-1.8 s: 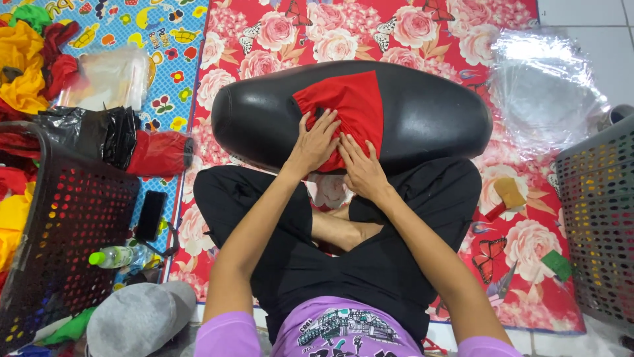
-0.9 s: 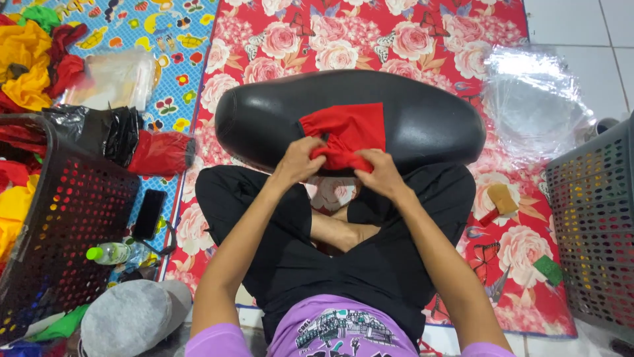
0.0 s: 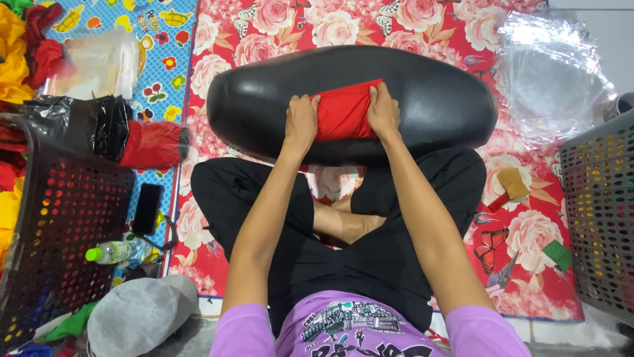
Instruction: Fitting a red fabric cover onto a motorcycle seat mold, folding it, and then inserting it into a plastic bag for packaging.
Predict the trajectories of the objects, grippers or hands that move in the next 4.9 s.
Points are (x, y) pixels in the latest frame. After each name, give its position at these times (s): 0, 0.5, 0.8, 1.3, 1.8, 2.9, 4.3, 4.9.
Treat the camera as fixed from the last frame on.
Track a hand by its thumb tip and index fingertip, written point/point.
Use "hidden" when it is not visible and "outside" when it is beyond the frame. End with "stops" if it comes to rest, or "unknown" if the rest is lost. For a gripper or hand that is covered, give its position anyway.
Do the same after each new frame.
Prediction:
left hand: (316, 95)/(309, 105) (312, 98)/(302, 107) (327, 93)/(317, 84) (341, 111)/(328, 92) (340, 110)/(328, 91) (340, 108)/(325, 89) (311, 111)/(299, 97) (315, 118)/(295, 116)
right hand: (374, 87)/(373, 98) (367, 88)/(370, 94) (362, 88)/(366, 89) (379, 88)/(376, 98) (374, 85)/(374, 93) (383, 76)/(383, 82) (347, 107)/(356, 82) (346, 107)/(356, 82)

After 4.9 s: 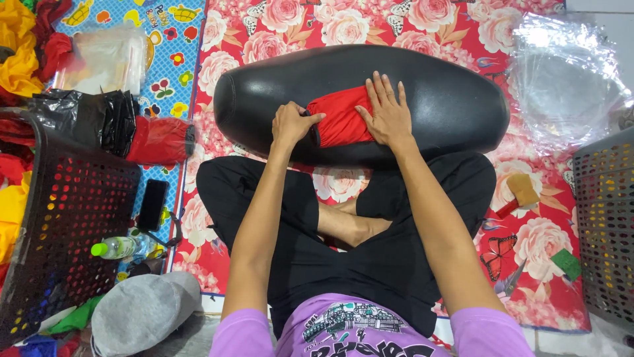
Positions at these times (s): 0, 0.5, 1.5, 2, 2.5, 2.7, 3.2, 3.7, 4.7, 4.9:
red fabric seat cover: (345, 116) (344, 115) (361, 65) (359, 84) (364, 86) (364, 91) (360, 92) (356, 95) (359, 85) (360, 84)
left hand: (323, 117)/(303, 114) (333, 116)/(308, 115) (366, 116)/(376, 112) (362, 128)/(371, 118) (324, 59)/(321, 51) (333, 57)/(333, 54) (330, 46)/(328, 57) (327, 41)/(317, 53) (366, 128)/(369, 114) (368, 129)/(370, 115)
right hand: (355, 106)/(367, 81) (355, 106)/(366, 81) (380, 98)/(380, 91) (368, 112)/(369, 119) (373, 113)/(372, 114) (375, 114)/(373, 114) (375, 116)/(372, 113) (374, 113)/(373, 113) (368, 114)/(371, 123) (386, 110)/(385, 120)

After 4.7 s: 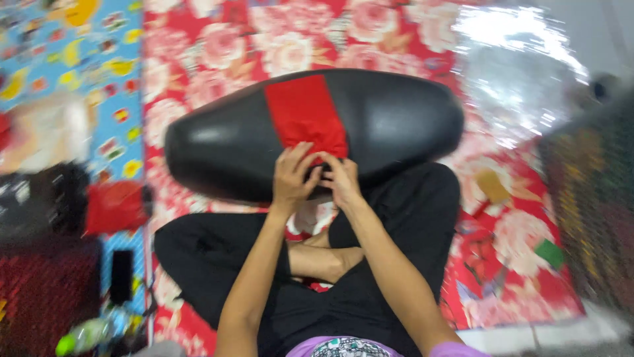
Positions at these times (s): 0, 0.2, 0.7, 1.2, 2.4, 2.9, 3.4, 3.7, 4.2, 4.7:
clear plastic bag: hidden hidden hidden (512, 72) (336, 127) (321, 197) (271, 212) (207, 152) (216, 150) (191, 140)
left hand: (320, 167)/(319, 154) (322, 167)/(321, 154) (324, 167)/(323, 155) (322, 168)/(320, 155) (256, 146)/(280, 133) (267, 167)/(281, 167) (263, 205)/(269, 207) (176, 135)/(185, 134) (163, 124)/(167, 133) (143, 123)/(134, 122)
right hand: (320, 151)/(328, 155) (335, 147)/(340, 152) (473, 118)/(485, 111) (487, 124)/(488, 125) (288, 179)/(286, 171) (262, 227)/(257, 214) (246, 283)/(233, 271) (217, 204)/(214, 202) (227, 181)/(215, 168) (210, 159)/(215, 160)

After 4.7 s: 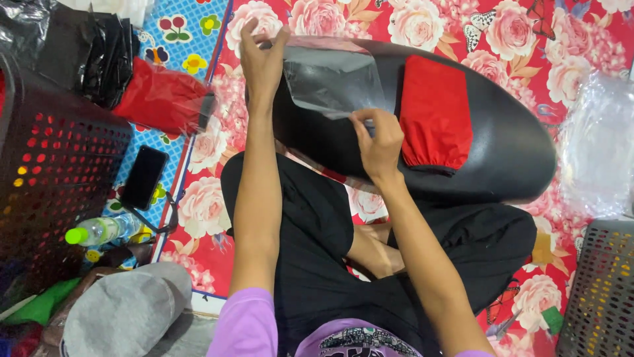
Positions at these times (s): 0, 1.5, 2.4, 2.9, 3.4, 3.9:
clear plastic bag: (333, 79) (344, 87) (373, 97) (381, 75) (356, 75) (373, 80)
left hand: (284, 30)/(262, 20) (349, 99)/(349, 104) (379, 138)/(384, 132) (389, 145)/(388, 143) (367, 135)/(365, 129) (381, 138)/(382, 134)
right hand: (353, 114)/(358, 117) (355, 115)/(358, 97) (410, 102)/(376, 94) (441, 42)/(384, 11) (363, 55)/(363, 53) (391, 34)/(397, 43)

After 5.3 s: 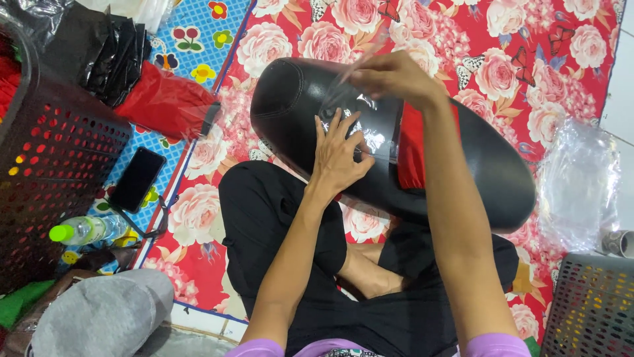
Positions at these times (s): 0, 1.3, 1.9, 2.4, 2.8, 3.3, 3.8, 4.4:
red fabric seat cover: (424, 145) (424, 145) (445, 155) (449, 161) (460, 176) (451, 202) (425, 259) (425, 231)
clear plastic bag: (365, 104) (354, 108) (355, 120) stops
left hand: (365, 155)/(359, 152) (355, 151)/(365, 132) (408, 178)/(394, 166) (446, 177)/(410, 175) (450, 187)/(418, 179) (434, 185)/(412, 189) (390, 230)/(395, 217) (340, 159)/(350, 139)
right hand: (354, 75)/(350, 75) (449, 153)/(474, 153) (442, 178)/(447, 187) (445, 188)/(442, 191) (470, 205)/(465, 205) (453, 214)/(454, 209) (448, 271)/(452, 256) (433, 256)/(440, 243)

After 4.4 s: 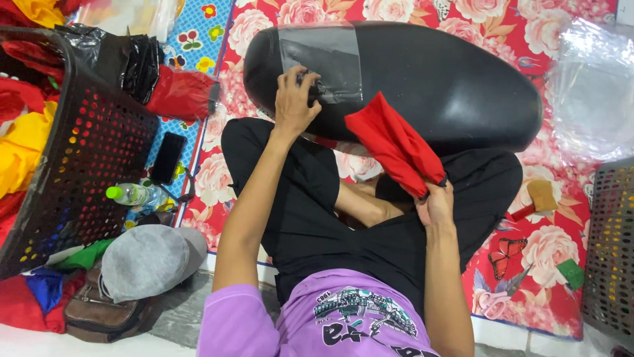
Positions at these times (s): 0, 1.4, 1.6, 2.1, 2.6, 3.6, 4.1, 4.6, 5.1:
red fabric seat cover: (396, 145) (385, 150) (385, 151) (389, 150) (387, 154) (365, 135) (367, 133) (373, 117) (376, 105)
clear plastic bag: (321, 63) (326, 57) (325, 55) (320, 45) (323, 43) (327, 49) (327, 48) stops
left hand: (314, 102)/(315, 78) (326, 94)/(328, 75) (324, 84)/(320, 78) (313, 76)/(322, 76) (312, 68)/(316, 60) (320, 74)/(325, 68) (324, 73)/(326, 66) (326, 74)/(333, 61) (327, 89)/(336, 64)
right hand: (417, 174)/(421, 160) (410, 173)/(412, 166) (410, 173)/(413, 166) (411, 173)/(417, 164) (409, 178)/(413, 169) (389, 163)/(393, 152) (399, 163)/(402, 152) (397, 150)/(399, 137) (410, 135)/(411, 120)

